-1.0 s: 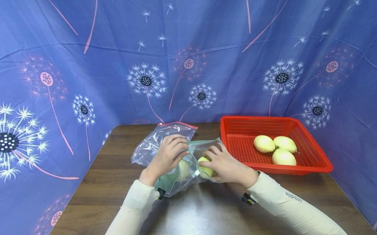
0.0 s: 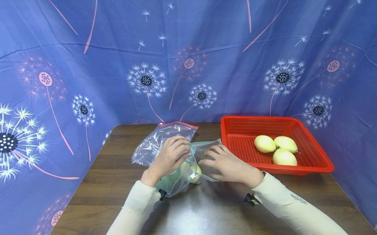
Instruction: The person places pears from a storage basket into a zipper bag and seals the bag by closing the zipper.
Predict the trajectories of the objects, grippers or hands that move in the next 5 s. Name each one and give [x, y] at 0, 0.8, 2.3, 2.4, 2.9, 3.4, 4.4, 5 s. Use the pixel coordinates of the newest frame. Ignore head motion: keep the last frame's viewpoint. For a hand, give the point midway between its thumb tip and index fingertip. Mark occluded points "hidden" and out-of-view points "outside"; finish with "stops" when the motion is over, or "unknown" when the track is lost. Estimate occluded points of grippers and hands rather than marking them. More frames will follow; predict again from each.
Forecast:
clear bag with green zipper: [185, 168] [191, 167] [189, 161] [189, 160] [183, 153] [189, 155] [197, 156] [199, 156]
yellow pear: [193, 172] [193, 172] [182, 179] [181, 177] [181, 173] [196, 176] [207, 179] [208, 179]
left hand: [194, 154] [194, 155] [186, 144] [183, 141] [170, 127] [166, 123] [174, 122] [182, 127]
right hand: [209, 170] [224, 148] [227, 151] [227, 149] [225, 137] [232, 125] [238, 124] [237, 123]

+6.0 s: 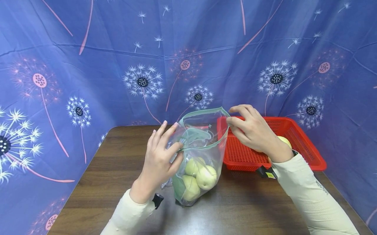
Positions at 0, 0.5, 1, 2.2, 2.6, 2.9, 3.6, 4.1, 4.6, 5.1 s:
clear bag with green zipper: [199, 155] [199, 156] [198, 156] [188, 144] [194, 144] [197, 147] [198, 150] [197, 150] [196, 150] [194, 150]
yellow pear: [206, 178] [206, 177] [206, 178] [192, 168] [194, 166] [195, 170] [196, 173] stops
left hand: [183, 150] [185, 151] [185, 151] [152, 124] [153, 120] [155, 117] [160, 120] [152, 121] stops
right hand: [234, 123] [232, 114] [227, 116] [238, 103] [247, 106] [252, 112] [252, 119] [252, 118] [251, 117] [231, 116]

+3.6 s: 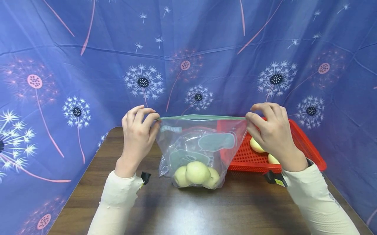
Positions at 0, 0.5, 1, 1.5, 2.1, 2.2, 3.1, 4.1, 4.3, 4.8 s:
clear bag with green zipper: [199, 149] [198, 149] [197, 149] [195, 149] [195, 152] [194, 154] [195, 158] [195, 154] [195, 154] [193, 151]
yellow pear: [197, 172] [198, 172] [197, 173] [196, 174] [196, 175] [196, 178] [196, 182] [196, 179] [196, 178] [195, 175]
left hand: [161, 119] [153, 120] [151, 121] [152, 122] [157, 123] [159, 124] [168, 127] [161, 125] [158, 125] [151, 124]
right hand: [254, 118] [253, 117] [252, 116] [233, 114] [201, 120] [195, 121] [176, 127] [198, 122] [203, 120] [219, 117]

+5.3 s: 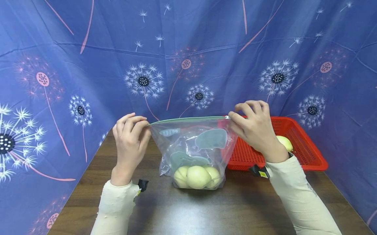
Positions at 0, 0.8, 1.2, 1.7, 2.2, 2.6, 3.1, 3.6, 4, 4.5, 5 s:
clear bag with green zipper: [196, 151] [195, 151] [195, 151] [195, 153] [194, 157] [195, 157] [192, 154] [176, 150] [151, 147] [129, 150] [125, 155]
yellow pear: [198, 177] [198, 177] [197, 177] [197, 179] [198, 183] [198, 183] [197, 177] [182, 177] [161, 175] [141, 177] [136, 181]
left hand: [150, 126] [148, 126] [149, 127] [150, 129] [159, 136] [179, 159] [177, 156] [158, 150] [133, 148] [110, 150] [108, 153]
right hand: [235, 117] [247, 117] [243, 120] [230, 134] [227, 136] [226, 137] [229, 132] [216, 127] [190, 123] [163, 124] [155, 128]

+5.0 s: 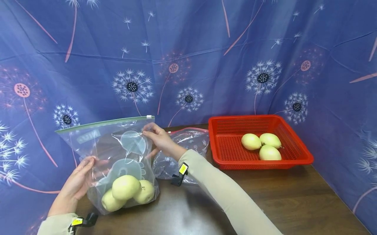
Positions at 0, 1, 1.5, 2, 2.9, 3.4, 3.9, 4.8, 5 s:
clear bag with green zipper: [115, 162] [124, 162] stops
yellow pear: [126, 187] [132, 175] [132, 175] [128, 171] stops
left hand: [96, 161] [112, 155] [108, 154] [97, 153] [131, 141] [173, 149] [174, 158] [173, 157] [173, 153]
right hand: [144, 132] [149, 156] [152, 157] [171, 147] [193, 146] [199, 151] [200, 155] [197, 153] [194, 151]

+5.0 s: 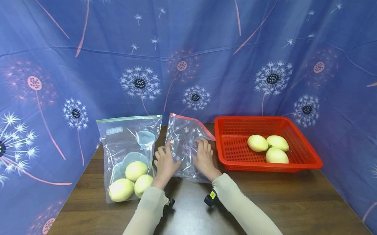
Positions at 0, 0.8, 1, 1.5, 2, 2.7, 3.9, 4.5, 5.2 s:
clear bag with red zipper: [187, 148] [185, 139] [184, 140] [187, 145] [187, 147] [188, 147] [182, 150] [185, 152] [189, 159]
left hand: [178, 151] [171, 144] [167, 143] [158, 127] [158, 119] [155, 123] [161, 136] [172, 150] [188, 154]
right hand: [200, 150] [203, 145] [205, 146] [210, 150] [212, 153] [213, 153] [200, 147] [202, 147] [206, 158]

